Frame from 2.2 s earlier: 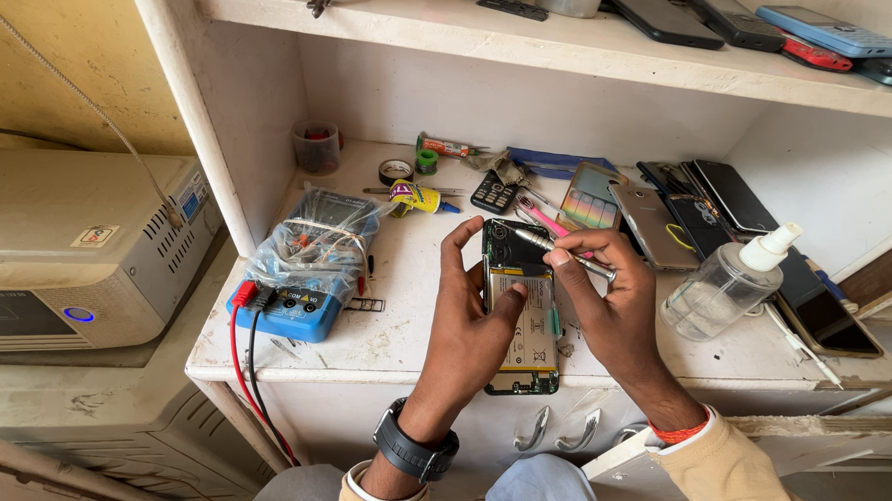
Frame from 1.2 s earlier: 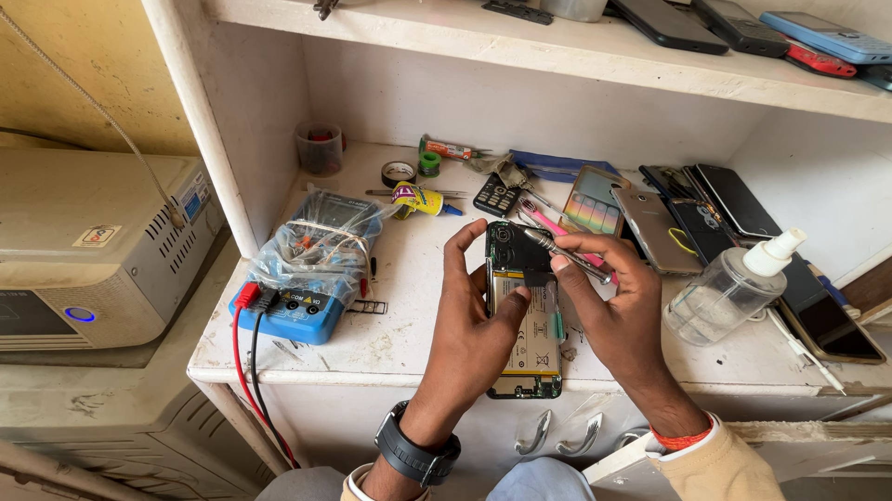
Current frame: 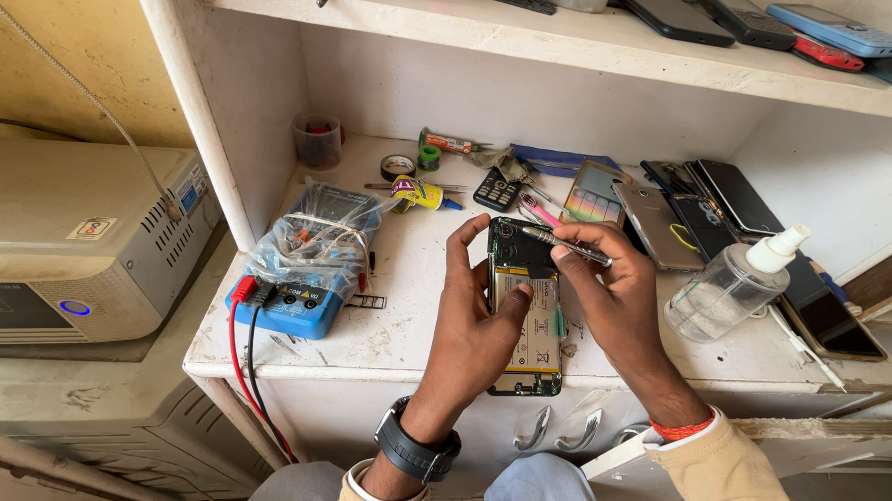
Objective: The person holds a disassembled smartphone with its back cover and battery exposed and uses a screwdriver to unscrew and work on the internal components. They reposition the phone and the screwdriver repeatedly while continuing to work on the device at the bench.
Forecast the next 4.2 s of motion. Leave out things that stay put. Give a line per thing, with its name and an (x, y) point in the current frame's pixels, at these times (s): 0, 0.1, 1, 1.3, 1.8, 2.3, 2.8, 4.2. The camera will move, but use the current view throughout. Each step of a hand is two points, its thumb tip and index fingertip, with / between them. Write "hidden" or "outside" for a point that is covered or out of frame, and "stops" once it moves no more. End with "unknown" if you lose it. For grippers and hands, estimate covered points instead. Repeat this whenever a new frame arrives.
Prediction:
silver precision screwdriver: (562, 245) (561, 243) (560, 244) (560, 245) (571, 245) (571, 243) (577, 255) (565, 256)
right hand: (558, 252)/(556, 236) (558, 253)/(556, 237) (557, 253)/(554, 236) (559, 256)/(557, 237) (568, 253)/(565, 235) (567, 251)/(568, 231) (572, 256)/(571, 246) (560, 262)/(560, 247)

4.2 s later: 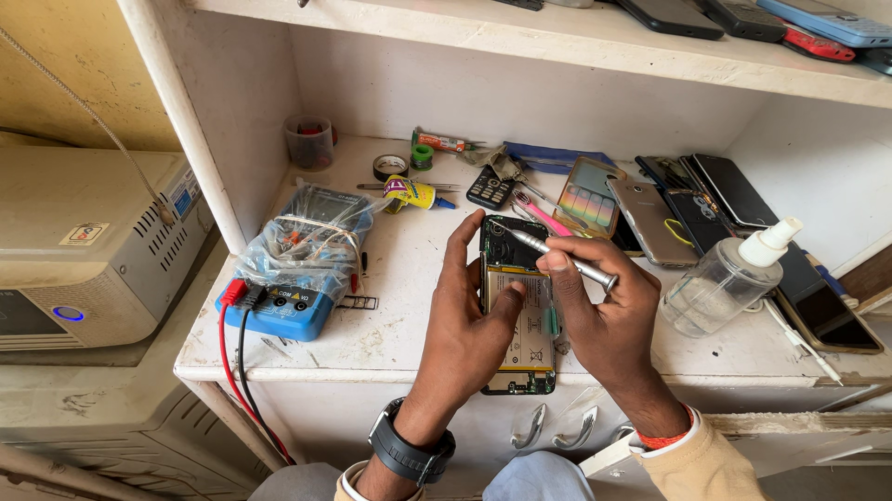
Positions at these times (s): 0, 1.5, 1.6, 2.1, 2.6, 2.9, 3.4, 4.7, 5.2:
silver precision screwdriver: (556, 253) (519, 190) (519, 192) (519, 199) (531, 195) (517, 207) (538, 195) (522, 211) (530, 212)
left hand: (519, 289)/(481, 211) (517, 288)/(481, 217) (517, 289)/(483, 218) (520, 290)/(487, 219) (518, 289)/(482, 216) (519, 291)/(483, 220) (520, 291)/(487, 216) (517, 292)/(495, 230) (518, 292)/(488, 236)
right hand: (552, 259)/(551, 244) (495, 222)/(493, 169) (520, 214)/(498, 181) (518, 203)/(551, 193) (534, 231)/(511, 170) (515, 229)/(539, 195) (558, 219)/(545, 182) (561, 197)/(549, 193) (516, 220)/(566, 204)

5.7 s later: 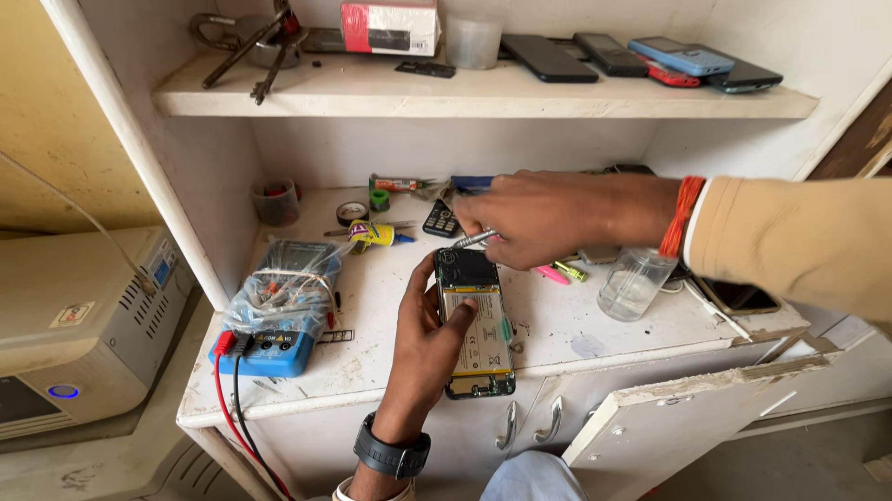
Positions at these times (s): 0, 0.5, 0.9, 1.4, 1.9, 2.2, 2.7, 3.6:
silver precision screwdriver: (477, 238) (462, 235) (456, 240) (467, 239) (455, 240) (468, 230) (456, 235) (471, 217)
right hand: (490, 250)/(473, 228) (486, 228)/(476, 220) (469, 229)/(474, 219) (490, 239)/(481, 228) (460, 240)/(494, 223) (478, 243)/(466, 211) (452, 245)/(467, 227) (484, 221)/(466, 207)

